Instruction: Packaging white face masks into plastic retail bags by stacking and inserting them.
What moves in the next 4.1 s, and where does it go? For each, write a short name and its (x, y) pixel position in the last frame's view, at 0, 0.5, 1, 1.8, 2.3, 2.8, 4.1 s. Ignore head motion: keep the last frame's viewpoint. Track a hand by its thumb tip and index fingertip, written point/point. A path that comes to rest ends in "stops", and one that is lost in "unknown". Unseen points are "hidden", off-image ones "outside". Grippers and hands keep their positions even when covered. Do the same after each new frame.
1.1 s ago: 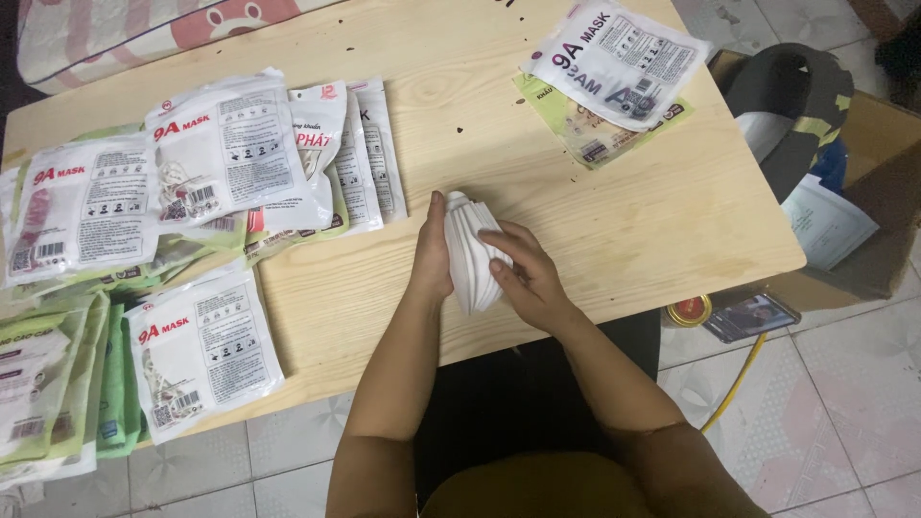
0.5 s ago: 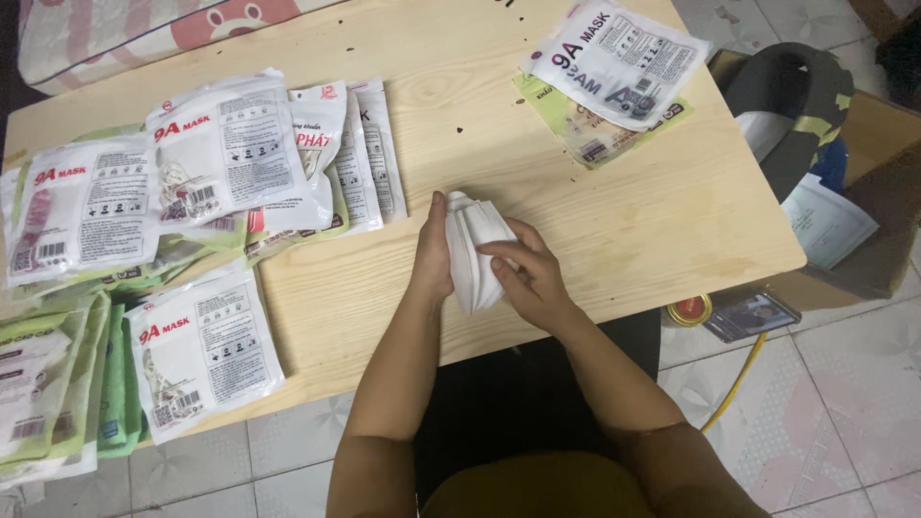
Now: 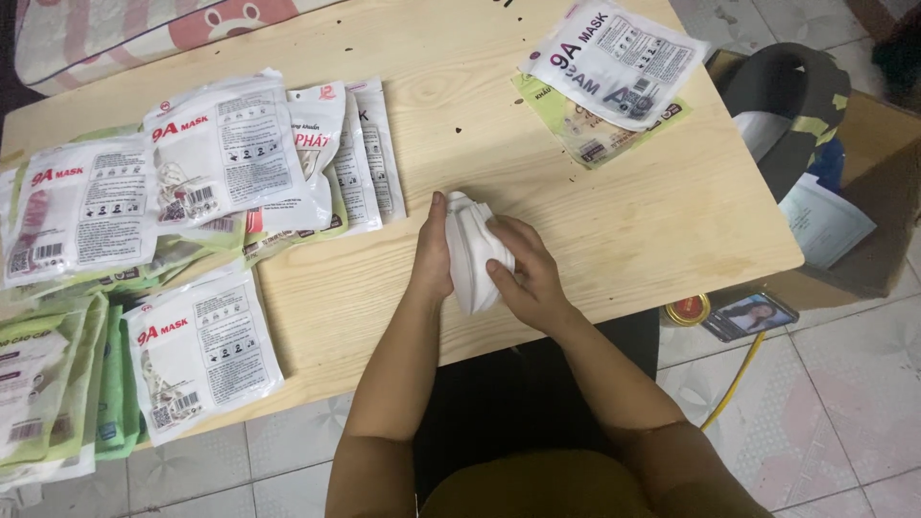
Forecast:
stack of white face masks: (475, 253) (475, 253) (490, 248) (472, 200) (456, 190) (402, 189) (643, 212)
clear 9A mask bag with purple lettering: (614, 62) (614, 62) (614, 62) (614, 62) (621, 59) (599, 169) (482, 263)
left hand: (443, 192)/(472, 202) (443, 192)/(469, 202) (464, 203)/(455, 191) (480, 217)/(461, 200) (470, 202)/(456, 177) (426, 199)/(407, 179) (381, 328)/(396, 301)
right hand: (492, 259)/(484, 230) (477, 270)/(478, 238) (509, 251)/(519, 214) (608, 174)/(603, 157) (647, 123)/(652, 118) (540, 219)/(541, 211) (660, 216)/(669, 202)

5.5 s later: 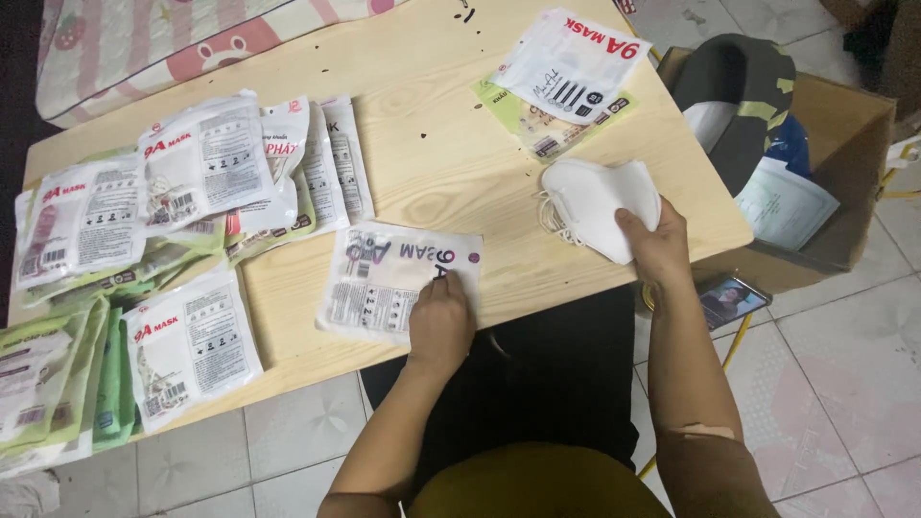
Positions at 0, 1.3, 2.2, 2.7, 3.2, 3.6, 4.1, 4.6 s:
stack of white face masks: (602, 206) (476, 286) (467, 285) (443, 288) (431, 286) (433, 275) stops
clear 9A mask bag with purple lettering: (403, 282) (377, 289) (399, 289) (411, 287) (432, 295) (443, 285) stops
left hand: (459, 299)/(450, 274) (422, 275)/(424, 279) (440, 286)/(438, 283) (454, 290)/(450, 286) (483, 301)/(481, 305) (502, 344)/(487, 295) (492, 329)/(491, 298) (483, 325)/(486, 308)
right hand: (618, 208)/(627, 196) (498, 274)/(471, 251) (471, 284)/(470, 275) (476, 300)/(476, 288) (477, 292)/(460, 282) (497, 259)/(479, 253) (476, 244)/(465, 227) (519, 290)/(501, 286)

